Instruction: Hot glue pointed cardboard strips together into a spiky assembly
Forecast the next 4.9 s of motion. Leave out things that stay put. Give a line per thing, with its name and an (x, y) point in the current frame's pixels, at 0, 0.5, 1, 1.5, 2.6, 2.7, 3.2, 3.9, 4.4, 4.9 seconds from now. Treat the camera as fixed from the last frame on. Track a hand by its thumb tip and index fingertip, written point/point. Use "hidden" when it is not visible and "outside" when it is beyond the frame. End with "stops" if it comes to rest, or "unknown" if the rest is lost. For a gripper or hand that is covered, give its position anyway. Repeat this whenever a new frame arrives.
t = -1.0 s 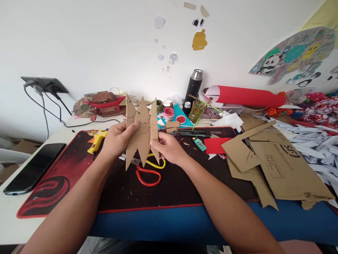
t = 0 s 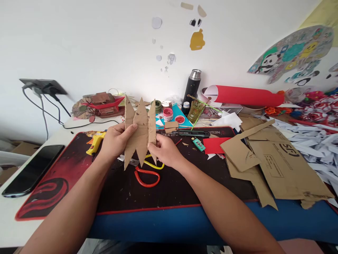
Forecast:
spiky three-pointed cardboard piece: (140, 132) (139, 132) (140, 132) (140, 131) (150, 146) (149, 144) (149, 146) (148, 152) stops
right hand: (148, 145)/(149, 146) (146, 146)/(149, 149) (147, 148)/(151, 150) (147, 147)/(150, 150) (158, 130)/(163, 138) (158, 129)/(163, 137) (151, 137)/(151, 141) (148, 141)/(147, 143) stops

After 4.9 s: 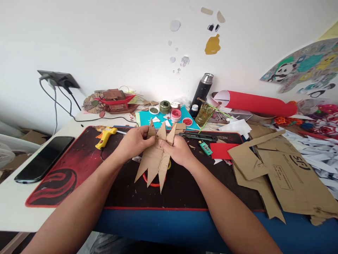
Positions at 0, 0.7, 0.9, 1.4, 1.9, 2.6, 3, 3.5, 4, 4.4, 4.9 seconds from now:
spiky three-pointed cardboard piece: (157, 152) (159, 151) (161, 150) (162, 140) (169, 124) (157, 135) (150, 141) (153, 147) stops
left hand: (157, 139)/(155, 139) (157, 140)/(149, 143) (156, 138)/(149, 141) (162, 145)/(159, 141) (168, 151)/(169, 138) unknown
right hand: (159, 141)/(157, 142) (161, 139)/(159, 141) (162, 137)/(160, 139) (168, 130)/(167, 134) (184, 118)/(182, 126) (156, 139)/(155, 141) (169, 126)/(165, 135) (163, 133)/(165, 139) (161, 135)/(165, 140) (162, 136)/(165, 140) (161, 133)/(166, 138)

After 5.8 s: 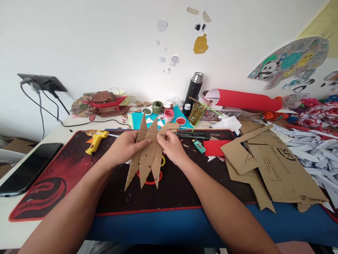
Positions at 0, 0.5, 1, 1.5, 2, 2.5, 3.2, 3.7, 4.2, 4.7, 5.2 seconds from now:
spiky three-pointed cardboard piece: (149, 150) (146, 150) (145, 151) (150, 151) (145, 150) (144, 149) (148, 151) (151, 143) stops
right hand: (155, 136)/(156, 137) (153, 136)/(157, 140) (151, 138)/(155, 142) (155, 137)/(153, 138) (151, 138)/(154, 142) (150, 140)/(153, 143) (152, 140)/(153, 142) (159, 132)/(159, 135) (155, 134)/(159, 138) stops

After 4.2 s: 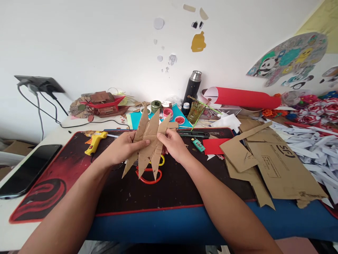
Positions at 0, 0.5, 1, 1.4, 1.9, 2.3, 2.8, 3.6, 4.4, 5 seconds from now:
left hand: (154, 143)/(153, 141) (154, 144)/(151, 145) (156, 143)/(151, 143) (153, 143)/(149, 144) (153, 142)/(149, 145) (156, 140)/(150, 141) (153, 142)/(148, 144) stops
right hand: (154, 133)/(158, 137) (155, 135)/(156, 139) (155, 133)/(158, 138) (152, 135)/(155, 141) (153, 137)/(153, 139) (153, 134)/(155, 139) (151, 138)/(153, 142) (152, 140)/(152, 143) (151, 138)/(152, 142) (152, 139)/(152, 140)

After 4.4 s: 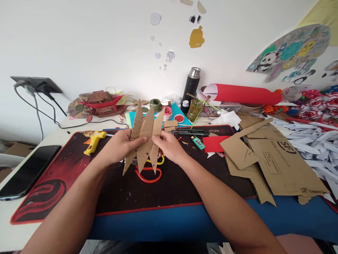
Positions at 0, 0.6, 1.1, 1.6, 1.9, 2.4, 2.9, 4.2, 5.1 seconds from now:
spiky three-pointed cardboard piece: (145, 138) (147, 136) (150, 131) (150, 131) (149, 131) (148, 131) (151, 130) (153, 129) (150, 127)
right hand: (151, 137)/(151, 141) (151, 138)/(152, 139) (155, 132)/(156, 134) (152, 133)/(156, 137) (151, 134)/(155, 138) (151, 136)/(155, 140) (154, 136)/(154, 136) (154, 136)/(154, 135) (151, 137)/(154, 140)

